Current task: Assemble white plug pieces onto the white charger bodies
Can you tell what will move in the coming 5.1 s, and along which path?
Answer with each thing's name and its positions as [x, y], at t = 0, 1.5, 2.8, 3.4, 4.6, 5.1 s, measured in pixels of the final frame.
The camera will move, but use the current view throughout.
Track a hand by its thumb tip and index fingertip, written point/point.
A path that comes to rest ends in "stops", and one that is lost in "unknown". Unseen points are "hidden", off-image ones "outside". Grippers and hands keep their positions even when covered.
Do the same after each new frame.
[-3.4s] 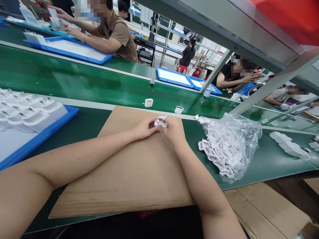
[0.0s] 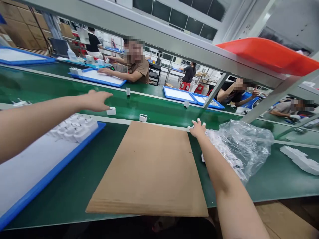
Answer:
white charger body: [143, 118] [156, 130] [166, 142] [166, 141] [163, 140] hidden
white plug piece: hidden [192, 126] [177, 129] [173, 137] [163, 137] hidden
left hand: [108, 106]/[107, 94] [158, 134]/[156, 130] [166, 146]/[164, 141] [168, 145]/[167, 141] [165, 142]/[160, 143] unknown
right hand: [189, 127]/[192, 122] [195, 132]/[193, 127] [177, 131]/[173, 126] [172, 137]/[171, 131] [176, 135]/[179, 128] [194, 140]/[194, 134]

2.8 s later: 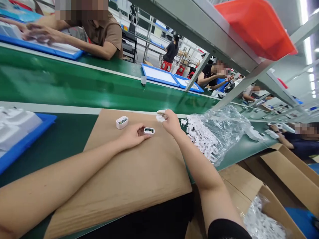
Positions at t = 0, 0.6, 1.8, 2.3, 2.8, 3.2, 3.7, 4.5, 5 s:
white charger body: [122, 122] [122, 122] [122, 122] [122, 122] [122, 122] [122, 122] [130, 121] [146, 129] [149, 130]
white plug piece: [161, 116] [157, 126] [146, 127] hidden hidden hidden hidden hidden hidden
white plug piece: hidden hidden hidden hidden [176, 124] [170, 123] [166, 123] [162, 127] [159, 126]
right hand: [161, 119]/[157, 113] [156, 126]/[154, 119] [161, 123]/[163, 115] [179, 126]/[178, 120] [179, 126]/[178, 122] [173, 125]/[170, 120] [167, 125]/[166, 117] [161, 127]/[161, 122] [158, 126]/[158, 121]

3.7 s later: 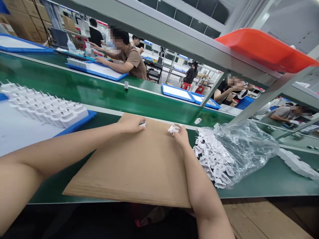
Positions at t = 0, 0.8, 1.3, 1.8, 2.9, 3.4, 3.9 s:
white charger body: [143, 123] [154, 132] [156, 133] stops
white plug piece: [173, 129] [168, 132] [165, 130] [159, 131] [166, 128] [165, 128] [159, 131]
left hand: [145, 129]/[145, 125] [158, 140]/[155, 129] [159, 137]/[158, 133] [159, 137]/[158, 134] [153, 122]/[153, 124] [158, 136]/[159, 127] [158, 137]/[157, 134]
right hand: [173, 131]/[174, 124] [167, 131]/[168, 128] [164, 129]/[165, 126] [163, 134]/[156, 128] [164, 125]/[167, 123] [164, 127]/[165, 123] [162, 135]/[156, 131]

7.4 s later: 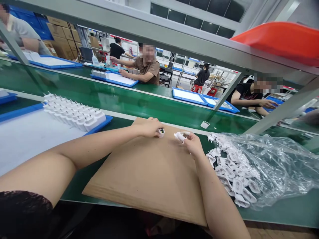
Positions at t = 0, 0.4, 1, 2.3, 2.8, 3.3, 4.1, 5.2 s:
white charger body: hidden [154, 130] [154, 130] [154, 130] [154, 130] [160, 138] [165, 141] hidden
white charger body: [161, 132] [168, 136] [167, 135] hidden hidden hidden hidden hidden
white plug piece: [179, 137] [174, 137] [172, 137] hidden hidden hidden hidden hidden
white plug piece: hidden hidden hidden [179, 143] [175, 140] [175, 137] [169, 138] hidden
left hand: [160, 137]/[162, 132] [173, 143]/[170, 138] [172, 143]/[171, 138] unknown
right hand: [179, 138]/[179, 134] [174, 135]/[174, 132] [175, 139]/[171, 136] [175, 145]/[179, 139] [172, 141]/[174, 137] [173, 137]/[173, 132] [173, 143]/[165, 137] [203, 141]/[207, 139]

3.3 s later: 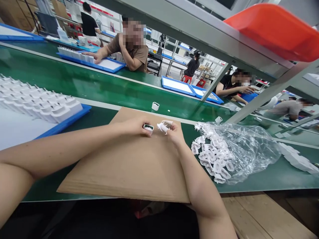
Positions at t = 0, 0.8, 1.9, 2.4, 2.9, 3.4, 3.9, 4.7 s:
white charger body: [156, 106] [156, 106] [156, 106] [156, 106] [156, 106] [122, 95] [162, 127] [162, 128]
white plug piece: [163, 127] [156, 128] hidden hidden hidden hidden hidden hidden
white plug piece: hidden hidden [189, 131] [184, 127] [175, 126] [169, 128] [172, 125] [165, 125]
right hand: [161, 127]/[161, 122] [161, 133]/[152, 127] [190, 130]/[193, 128] [185, 128]/[183, 125] [174, 129]/[174, 124] [169, 128]/[166, 126] [171, 122]/[172, 121] [167, 130]/[163, 124]

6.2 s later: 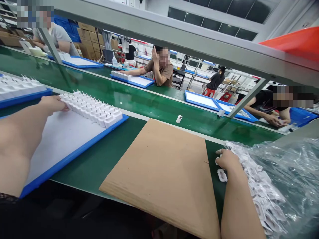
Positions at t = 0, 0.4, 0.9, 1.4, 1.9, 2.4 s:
white charger body: [179, 119] [179, 119] [179, 119] [180, 124] [189, 144] [187, 143]
white plug piece: hidden [218, 151] [198, 148] [200, 144] [196, 142] [188, 143]
right hand: [220, 161]/[216, 153] [221, 156]/[216, 147] [194, 146]/[196, 144] [198, 145]/[198, 139] [194, 141]/[195, 138] [192, 147]/[185, 140]

